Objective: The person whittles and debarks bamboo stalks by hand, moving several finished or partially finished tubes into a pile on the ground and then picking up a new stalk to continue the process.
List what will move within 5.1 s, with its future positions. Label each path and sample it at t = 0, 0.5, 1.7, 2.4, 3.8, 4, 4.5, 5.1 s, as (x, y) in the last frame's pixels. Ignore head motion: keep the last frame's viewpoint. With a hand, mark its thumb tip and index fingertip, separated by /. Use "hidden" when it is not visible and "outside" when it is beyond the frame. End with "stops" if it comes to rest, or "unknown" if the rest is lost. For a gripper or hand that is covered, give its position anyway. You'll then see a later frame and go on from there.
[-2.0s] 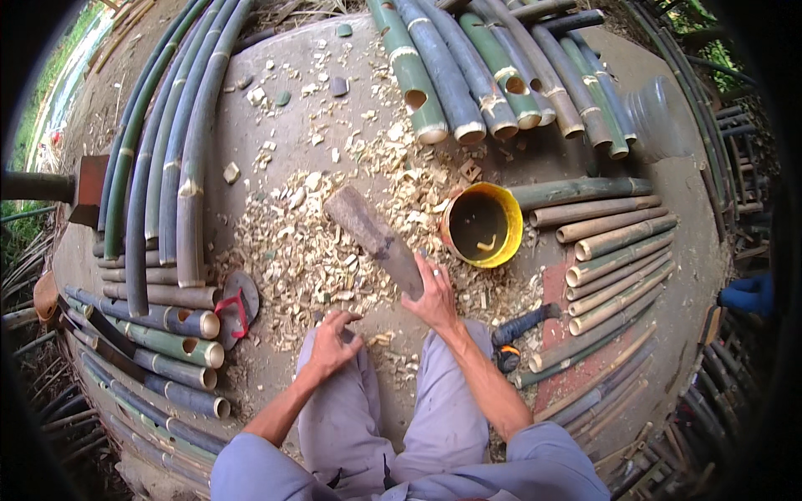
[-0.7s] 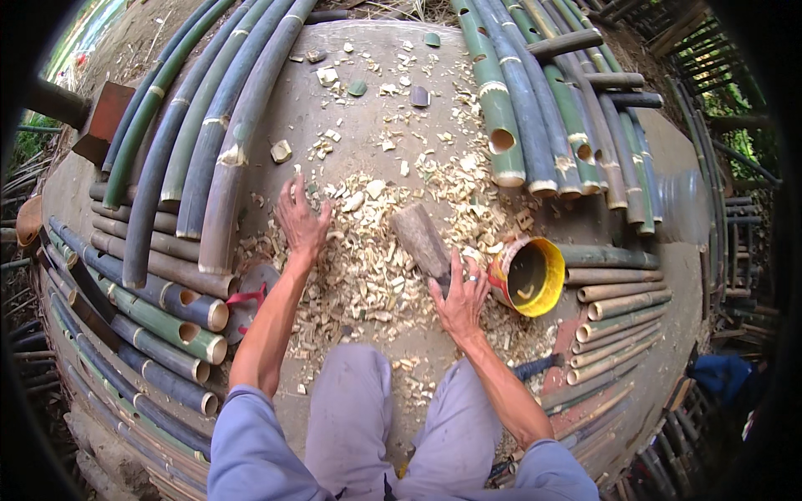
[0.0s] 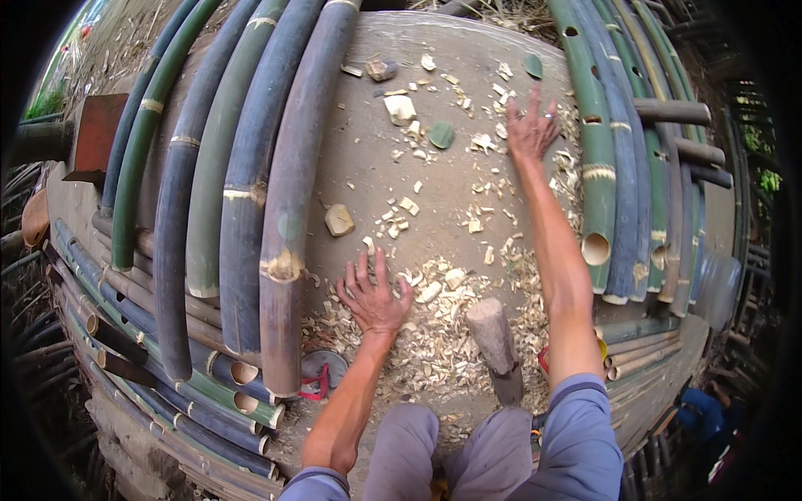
pale grey-green bamboo pole: (223, 125) (223, 125) (223, 125) (223, 125) (223, 125) (223, 125) (223, 125) (213, 171)
handful of bamboo offcuts: (432, 113) (409, 92) (379, 301) (694, 384) hidden hidden hidden hidden
left hand: (400, 282)/(379, 251) (400, 286)/(379, 255) (365, 291)/(367, 275) (725, 395)/(734, 370) (215, 322)/(178, 306) (210, 302)/(186, 279) (222, 233)/(202, 233) (231, 252)/(193, 242)
right hand: (507, 102)/(538, 82) (394, 70)/(399, 45) (382, 307)/(379, 283) (713, 391)/(713, 370) (493, 418)/(496, 408) (492, 416)/(494, 406) (491, 417)/(492, 407) (486, 417)/(488, 407)

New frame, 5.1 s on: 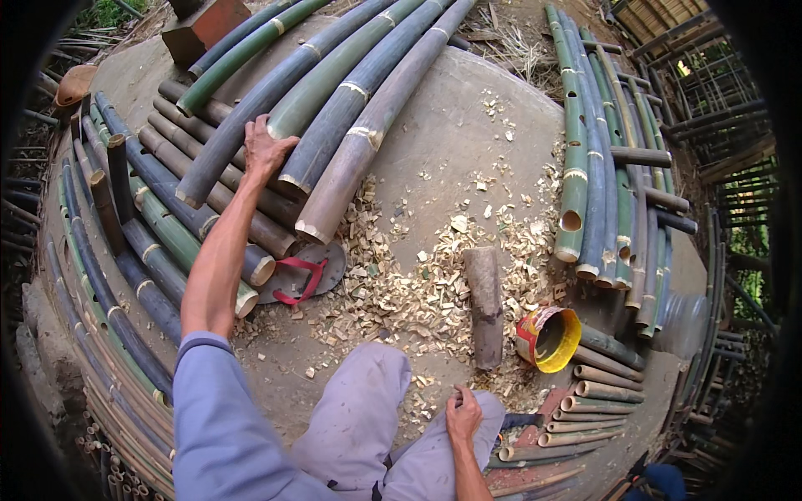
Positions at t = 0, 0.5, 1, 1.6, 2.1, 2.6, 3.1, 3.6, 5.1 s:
bright green bamboo pole: (251, 45) (251, 45) (251, 45) (251, 45) (251, 45) (251, 45) (244, 36) (317, 7) (431, 37)
pale grey-green bamboo pole: (336, 65) (333, 86) (326, 88) (329, 76) stops
dark blue-grey bamboo pole: (261, 98) (261, 98) (261, 98) (261, 98) (261, 98) (266, 79) stops
left hand: (295, 137)/(267, 118) (269, 143)/(287, 149) (290, 143)/(283, 154) (239, 179)/(233, 173) (237, 218)/(235, 190) (247, 219)/(242, 192) (250, 217)/(243, 193) (245, 215)/(241, 191) (241, 213)/(241, 191)
right hand: (455, 398)/(457, 388) (453, 398)/(456, 387) (455, 396)/(458, 386) (456, 397)/(459, 387) (421, 331)/(419, 318) (197, 143)/(193, 127) (191, 117)/(185, 106) (299, 79)/(288, 58) (436, 118)/(434, 133)

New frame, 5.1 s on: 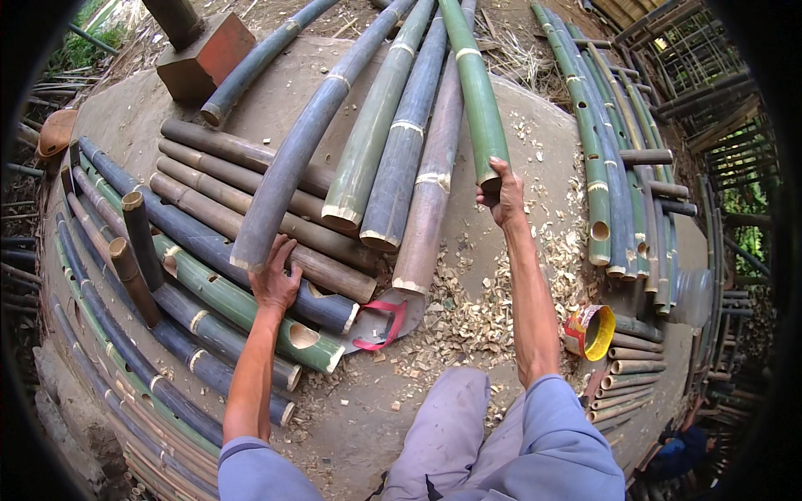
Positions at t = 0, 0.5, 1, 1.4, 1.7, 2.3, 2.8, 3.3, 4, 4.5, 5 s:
bright green bamboo pole: (471, 69) (468, 68) (468, 68) (468, 69) (470, 77) (471, 71) (474, 73) (519, 163) (552, 299) (553, 324) (552, 320)
left hand: (295, 265)/(292, 242) (294, 264)/(292, 241) (295, 264)/(292, 243) (293, 262)/(291, 241) (292, 261)/(291, 240) (291, 261)/(291, 240) (288, 261)/(290, 239) (273, 255)/(277, 237) (545, 271)/(532, 267) (563, 433)/(557, 421) (550, 299)/(542, 293)
right hand: (493, 157)/(485, 168) (489, 155)/(489, 163) (490, 155)/(487, 164) (489, 155)/(489, 161) (489, 155)/(489, 161) (488, 155)/(486, 162) (484, 157)/(481, 166) (529, 310)/(507, 307) (550, 478)/(534, 465) (575, 413)/(574, 381) (546, 479)/(544, 448)

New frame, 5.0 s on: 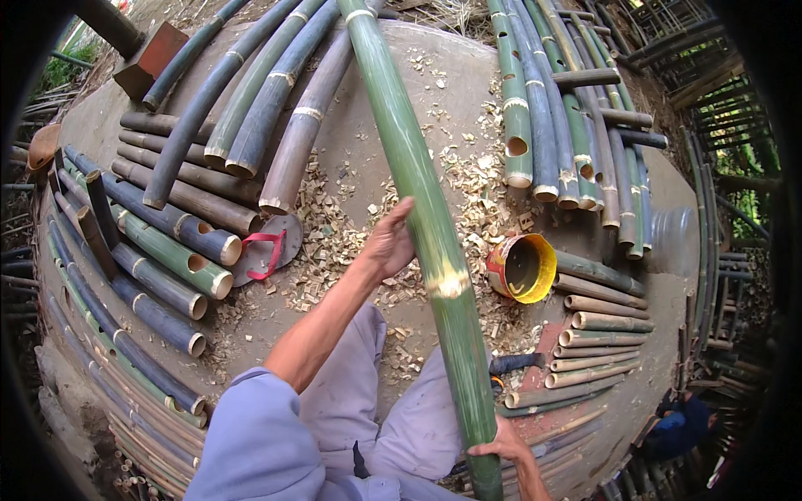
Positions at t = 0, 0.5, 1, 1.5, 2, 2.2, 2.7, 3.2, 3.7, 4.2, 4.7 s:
bright green bamboo pole: (434, 238) (422, 249) (381, 208) (349, 259) (442, 346) (459, 344) (419, 263) (333, 213) (324, 174) (355, 146) (383, 99)
left hand: (419, 210)/(431, 213) (433, 252)/(438, 250) (381, 204)/(411, 197) (406, 345)/(417, 318) (283, 378)/(288, 325) (293, 410)/(296, 359) (270, 435)/(278, 387) (284, 417)/(283, 391) (314, 240)/(317, 233) (323, 314)/(318, 287) (360, 200)/(369, 206)
right hand: (469, 452)/(472, 412) (471, 468)/(477, 438) (559, 410)/(589, 395) (560, 331)/(542, 292) (563, 349)/(549, 310) (567, 332)/(549, 292) (407, 291)/(415, 247) (325, 241)/(333, 221) (280, 381)/(299, 348) (326, 203)/(361, 190) (393, 307)/(404, 292)

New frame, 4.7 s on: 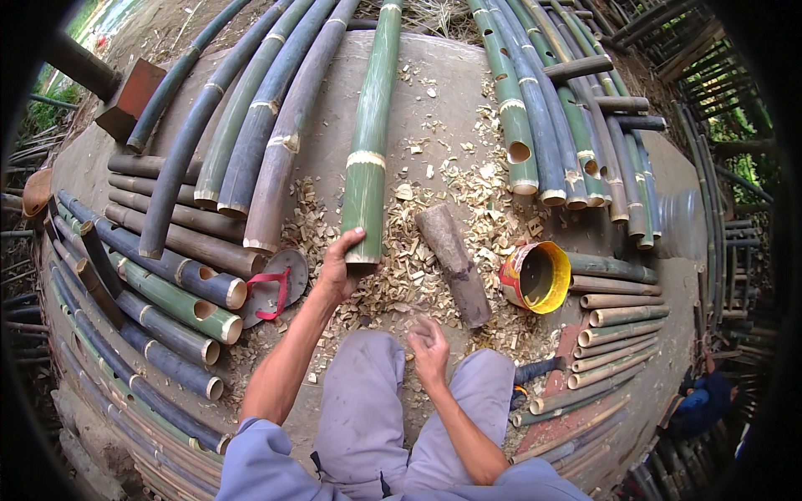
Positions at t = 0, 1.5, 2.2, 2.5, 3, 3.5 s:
bright green bamboo pole: (372, 119) (341, 88) stops
pale grey-green bamboo pole: (242, 95) (242, 95) (228, 90) (229, 69) (414, 66) (412, 82)
left hand: (362, 231)/(372, 234) (245, 347)/(240, 359) (261, 353)/(254, 368) (263, 355)/(256, 371) (265, 349)/(252, 365) (259, 349)/(246, 364)
right hand: (408, 332)/(417, 315) (381, 292)/(388, 273) (218, 193)/(209, 180) (230, 159)/(211, 143) (494, 193)/(493, 166) (410, 179)/(458, 143)

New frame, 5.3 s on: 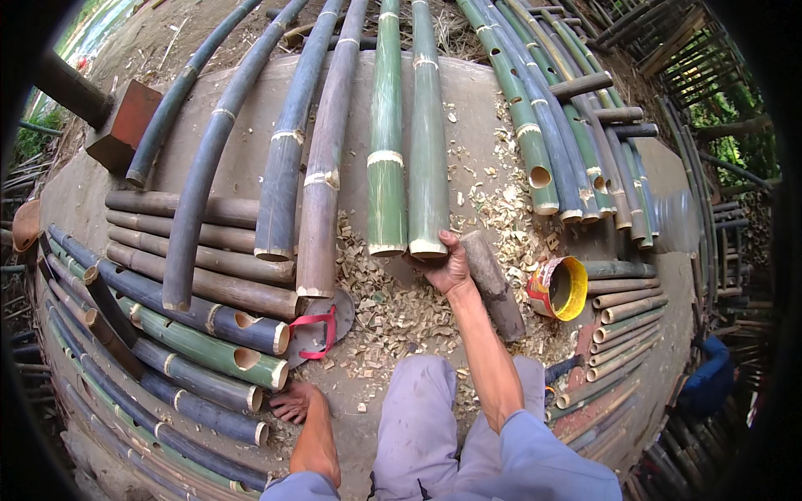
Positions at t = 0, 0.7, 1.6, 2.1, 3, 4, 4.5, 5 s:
bright green bamboo pole: (386, 119) (386, 119) (386, 119) (386, 119) (386, 119) (386, 119) (407, 131) (482, 248)
pale grey-green bamboo pole: (427, 123) (419, 124) (416, 130) (421, 118) (421, 129) (532, 245) (527, 258) (533, 275)
left hand: (281, 385)/(267, 401) (279, 388)/(264, 403) (275, 389)/(260, 405) (275, 388)/(261, 404) (271, 391)/(258, 407) (391, 326)/(374, 318) (401, 214)/(387, 229) (475, 351)/(466, 349)
right hand: (440, 230)/(424, 224) (434, 223)/(434, 215) (425, 226)/(434, 211) (429, 228)/(420, 222) (425, 227)/(413, 222) (555, 414)/(540, 400) (544, 422)/(531, 409) (541, 412)/(530, 401)

